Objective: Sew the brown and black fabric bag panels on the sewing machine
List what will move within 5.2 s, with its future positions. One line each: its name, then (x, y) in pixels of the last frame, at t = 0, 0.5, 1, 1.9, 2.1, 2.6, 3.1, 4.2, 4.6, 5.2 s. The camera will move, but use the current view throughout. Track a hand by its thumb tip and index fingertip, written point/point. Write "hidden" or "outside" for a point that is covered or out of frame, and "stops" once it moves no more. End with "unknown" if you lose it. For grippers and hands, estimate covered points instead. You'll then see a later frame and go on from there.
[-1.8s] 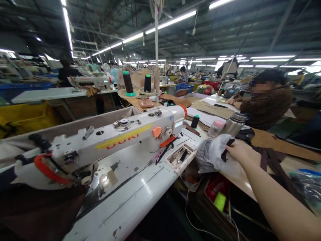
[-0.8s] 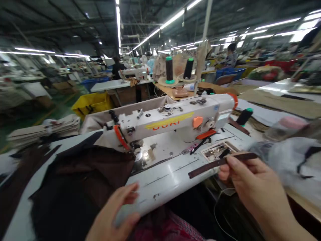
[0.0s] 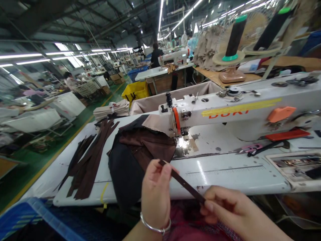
brown and black fabric bag panel: (139, 157) (141, 167) (149, 167) (149, 166) (149, 168) (149, 167) (149, 166) (149, 167) (149, 167) (145, 169)
left hand: (165, 162)/(165, 166) (170, 145)/(169, 146) (176, 147)/(176, 147) (174, 145)/(176, 146) (174, 146)/(177, 146) (174, 148)/(177, 146) (174, 147)/(177, 147) (172, 144)/(176, 145) (171, 143)/(176, 144) (147, 142)/(149, 134)
right hand: (208, 199)/(206, 209) (161, 190)/(161, 188) (183, 177)/(187, 180) (184, 158)/(177, 155) (186, 155)/(179, 150) (185, 156)/(178, 149) (185, 156)/(177, 148) (185, 156)/(179, 150) (184, 155)/(179, 150) (186, 158)/(176, 152)

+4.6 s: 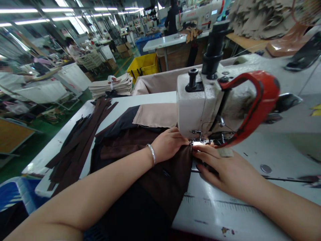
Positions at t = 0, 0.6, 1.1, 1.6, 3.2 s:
brown and black fabric bag panel: (148, 177) (142, 177) (130, 211) outside outside
left hand: (183, 143)/(189, 145) (149, 136)/(152, 126) (25, 159)/(57, 126) unknown
right hand: (202, 166)/(194, 156) (206, 171)/(190, 160) (201, 219)/(177, 214) (143, 221)/(128, 222) unknown

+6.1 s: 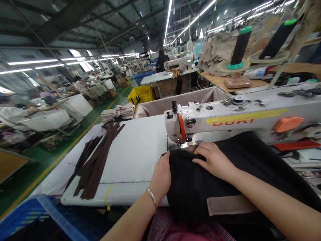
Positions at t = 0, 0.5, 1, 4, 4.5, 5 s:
brown and black fabric bag panel: (228, 182) (226, 196) (219, 198) hidden (220, 173) (220, 173)
long brown fabric strip: hidden hidden hidden (104, 143) (163, 174) (168, 194)
left hand: (168, 165)/(171, 152) (183, 173)/(178, 155) (191, 185)/(193, 167) (109, 148)/(112, 152) (159, 227)/(155, 234) unknown
right hand: (196, 161)/(199, 159) outside (240, 174)/(237, 161) unknown

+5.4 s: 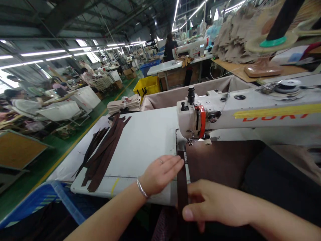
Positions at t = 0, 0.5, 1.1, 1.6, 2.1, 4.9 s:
brown and black fabric bag panel: (248, 182) (251, 178) (236, 175) (235, 176) (236, 176) (267, 237)
long brown fabric strip: (183, 194) (195, 183) (194, 178) (195, 179) (195, 180) (185, 204)
left hand: (177, 172)/(186, 163) (195, 166)/(200, 159) (192, 162)/(195, 155) (192, 162)/(195, 155) (192, 160)/(196, 154) outside
right hand: (181, 200)/(183, 206) (204, 170)/(197, 154) (203, 169)/(195, 151) (203, 168)/(195, 151) (202, 166)/(195, 148) unknown

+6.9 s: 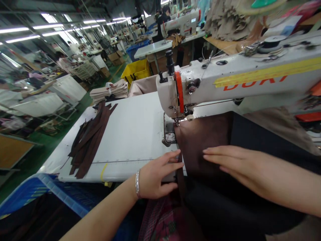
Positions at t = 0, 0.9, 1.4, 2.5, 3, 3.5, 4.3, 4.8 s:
brown and black fabric bag panel: (236, 174) (233, 175) (233, 174) (224, 153) (229, 160) (235, 169) (232, 176) (227, 176)
long brown fabric strip: (180, 175) (180, 150) (181, 153) (184, 173) (181, 171) (188, 180) (184, 180) (176, 173)
left hand: (173, 180)/(184, 165) (183, 160)/(179, 168) (183, 169)/(183, 168) (181, 144)/(184, 135) (179, 141)/(183, 132) (181, 168)/(188, 151) (211, 231)/(202, 200) (175, 232)/(183, 221)

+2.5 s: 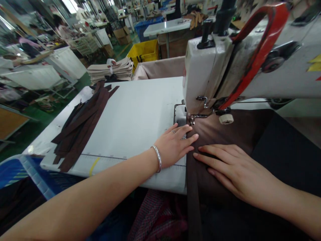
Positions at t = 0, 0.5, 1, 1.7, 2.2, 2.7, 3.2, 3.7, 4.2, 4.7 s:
brown and black fabric bag panel: (258, 174) (262, 183) (266, 195) (265, 206) (258, 204) (252, 198) (249, 211) (248, 202) (248, 175) (245, 162)
long brown fabric strip: (192, 184) (188, 181) (198, 195) (193, 194) (185, 186) (188, 198) (196, 166) (195, 181) (199, 178) (200, 168)
left hand: (193, 148)/(198, 137) (191, 143)/(196, 133) (191, 178)/(202, 158) outside/(213, 224) outside (185, 189)/(195, 177) (197, 175)/(186, 187) (197, 191)/(197, 187) (198, 191)/(206, 179) (195, 166)/(201, 160)

